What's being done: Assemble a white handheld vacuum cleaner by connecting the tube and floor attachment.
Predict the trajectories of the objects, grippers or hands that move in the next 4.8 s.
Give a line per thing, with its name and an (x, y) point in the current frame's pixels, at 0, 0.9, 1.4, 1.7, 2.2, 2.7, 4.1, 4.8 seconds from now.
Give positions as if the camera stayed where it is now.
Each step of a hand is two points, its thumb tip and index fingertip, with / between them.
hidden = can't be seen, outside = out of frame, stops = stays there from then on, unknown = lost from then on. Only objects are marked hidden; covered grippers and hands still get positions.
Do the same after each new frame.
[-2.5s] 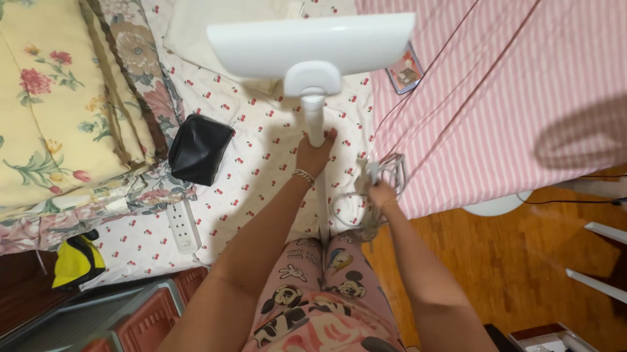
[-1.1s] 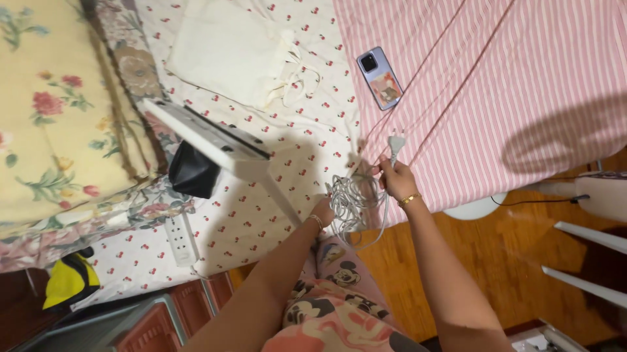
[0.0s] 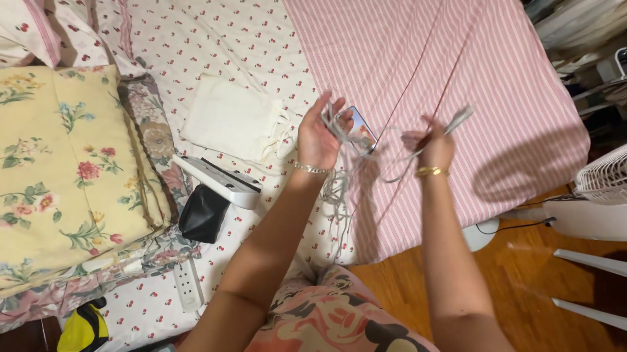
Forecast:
grey power cord with plug: (343, 161) (318, 214) (240, 247) (245, 248) (239, 233) (226, 236) (234, 244) (136, 264)
left hand: (318, 100)/(329, 91) (296, 85)/(296, 82) (83, 38)/(90, 46) (175, 171)/(177, 176) (237, 235)/(241, 234) (267, 229)/(270, 218) (268, 236)/(280, 223) (55, 266)/(40, 235)
right hand: (441, 122)/(424, 116) (416, 43)/(384, 67) (312, 58)/(301, 82) (244, 145)/(250, 155) (205, 192)/(209, 202) (227, 170)/(229, 179) (108, 225)/(86, 211) (227, 219)/(234, 234)

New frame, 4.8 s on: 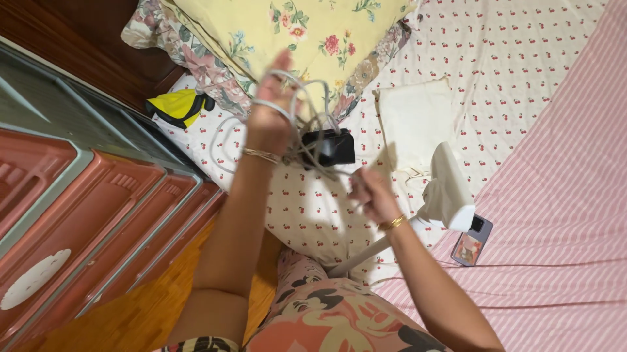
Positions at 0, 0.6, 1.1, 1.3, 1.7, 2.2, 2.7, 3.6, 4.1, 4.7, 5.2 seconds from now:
grey power cord with plug: (299, 132) (345, 176) (330, 175) (318, 194) (316, 162) (252, 129) (268, 158) (279, 177) (293, 193) (289, 172) (311, 178)
left hand: (289, 83)/(289, 54) (353, 190)/(354, 167) (285, 180)/(287, 174) (273, 177)/(278, 173) (271, 112)/(281, 110) outside/(232, 54) (0, 12)/outside (358, 186)/(385, 190) (298, 227)/(292, 240) (305, 215)/(293, 226) (278, 209)/(275, 214)
right hand: (366, 169)/(355, 182) (353, 160)/(349, 153) (417, 143)/(414, 136) (443, 134)/(450, 127) (382, 158)/(379, 141) (314, 155)/(327, 123) (299, 192)/(301, 169) (316, 150)/(302, 161) (336, 184)/(328, 169) (358, 153)/(354, 147) (327, 193)/(332, 165)

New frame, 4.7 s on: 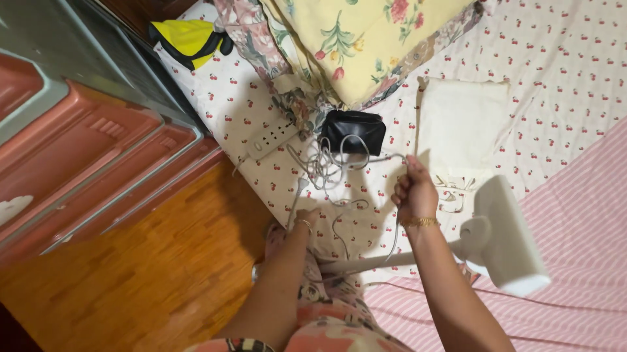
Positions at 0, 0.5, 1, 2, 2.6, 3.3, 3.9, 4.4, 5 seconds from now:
grey power cord with plug: (328, 166) (341, 172) (331, 154) (332, 142) (381, 135) (413, 124) (408, 136) (372, 142) (383, 146)
left hand: (323, 206)/(308, 212) (298, 194)/(294, 197) (332, 170)/(340, 162) (289, 105)/(319, 105) (230, 113)/(246, 109) (270, 187)/(273, 180) (389, 166)/(407, 182) (362, 140)/(366, 147) (286, 120)/(298, 136)
right hand: (409, 166)/(405, 157) (354, 192)/(368, 165) (352, 131)/(339, 135) (324, 155)/(350, 127) (459, 101)/(418, 122) (511, 44)/(465, 74) (482, 74)/(441, 75) (411, 129)/(391, 138) (461, 116)/(455, 122)

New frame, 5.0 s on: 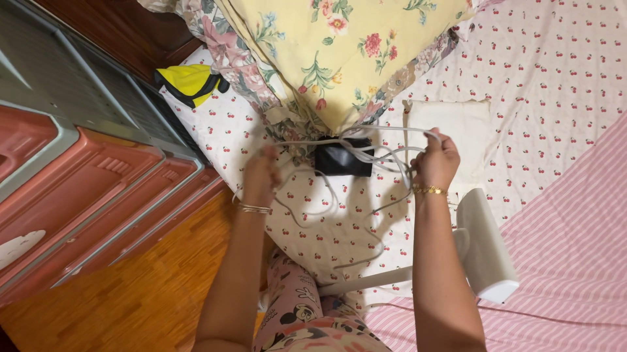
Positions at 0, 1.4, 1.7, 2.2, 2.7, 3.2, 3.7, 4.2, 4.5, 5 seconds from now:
grey power cord with plug: (358, 161) (342, 200) (352, 218) (334, 237) (333, 228) (329, 228) (326, 231) (330, 232) (422, 272) (422, 272)
left hand: (265, 142)/(278, 157) (329, 202)/(337, 213) (345, 224)/(343, 220) (273, 197)/(261, 181) (267, 192)/(255, 167) (265, 197)/(261, 167) (267, 199)/(263, 169) (264, 191)/(263, 172) (263, 187)/(262, 169) (359, 230)/(360, 207)
right hand: (428, 128)/(423, 135) (354, 167)/(358, 193) (327, 195)/(334, 206) (317, 166)/(326, 166) (307, 168)/(315, 169) (305, 163)/(318, 159) (302, 168)/(305, 165) (306, 171)/(308, 169) (329, 163)/(327, 167) (383, 281)/(381, 298)

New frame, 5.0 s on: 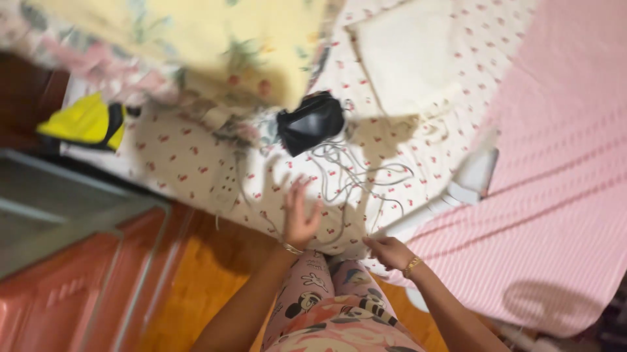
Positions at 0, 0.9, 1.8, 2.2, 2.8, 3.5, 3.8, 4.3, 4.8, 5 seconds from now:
white stick vacuum cleaner: (407, 225) (425, 274) outside outside outside outside outside outside outside outside
left hand: (319, 203)/(310, 180) (410, 288)/(397, 269) (488, 344)/(485, 317) outside outside outside outside outside outside outside
right hand: (366, 238)/(371, 254) (441, 248)/(461, 236) outside outside outside outside outside outside outside outside

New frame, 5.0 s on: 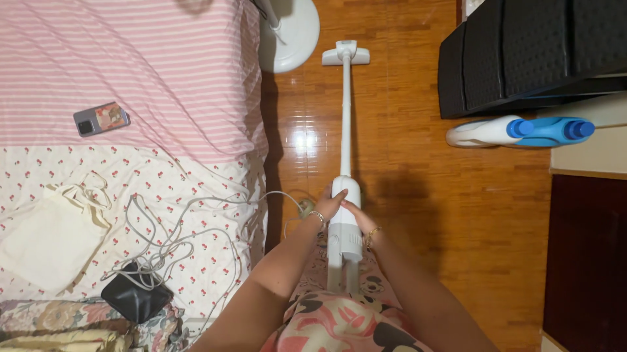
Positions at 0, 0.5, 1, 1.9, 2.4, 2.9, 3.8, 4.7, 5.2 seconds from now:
white stick vacuum cleaner: (346, 166) (351, 165) (359, 152) (366, 125) (371, 99) (400, 78) (410, 53) (406, 62) (384, 74)
grey power cord with plug: (167, 249) (167, 249) (167, 249) (167, 249) (167, 249) (159, 263) (136, 281) stops
left hand: (348, 189)/(337, 181) (350, 206)/(361, 225) (370, 185)/(351, 182) (384, 212)/(383, 203) (394, 177)/(385, 145) (408, 80)/(398, 48) (424, 82)/(396, 18) (420, 104)/(379, 33) (389, 111)/(352, 73)
right hand: (343, 201)/(335, 207) (345, 187)/(351, 196) (376, 160)/(356, 159) (389, 129)/(377, 136) (395, 104)/(379, 109) (443, 24)/(417, 16) (471, 1)/outside outside/(483, 35) outside/(429, 16)

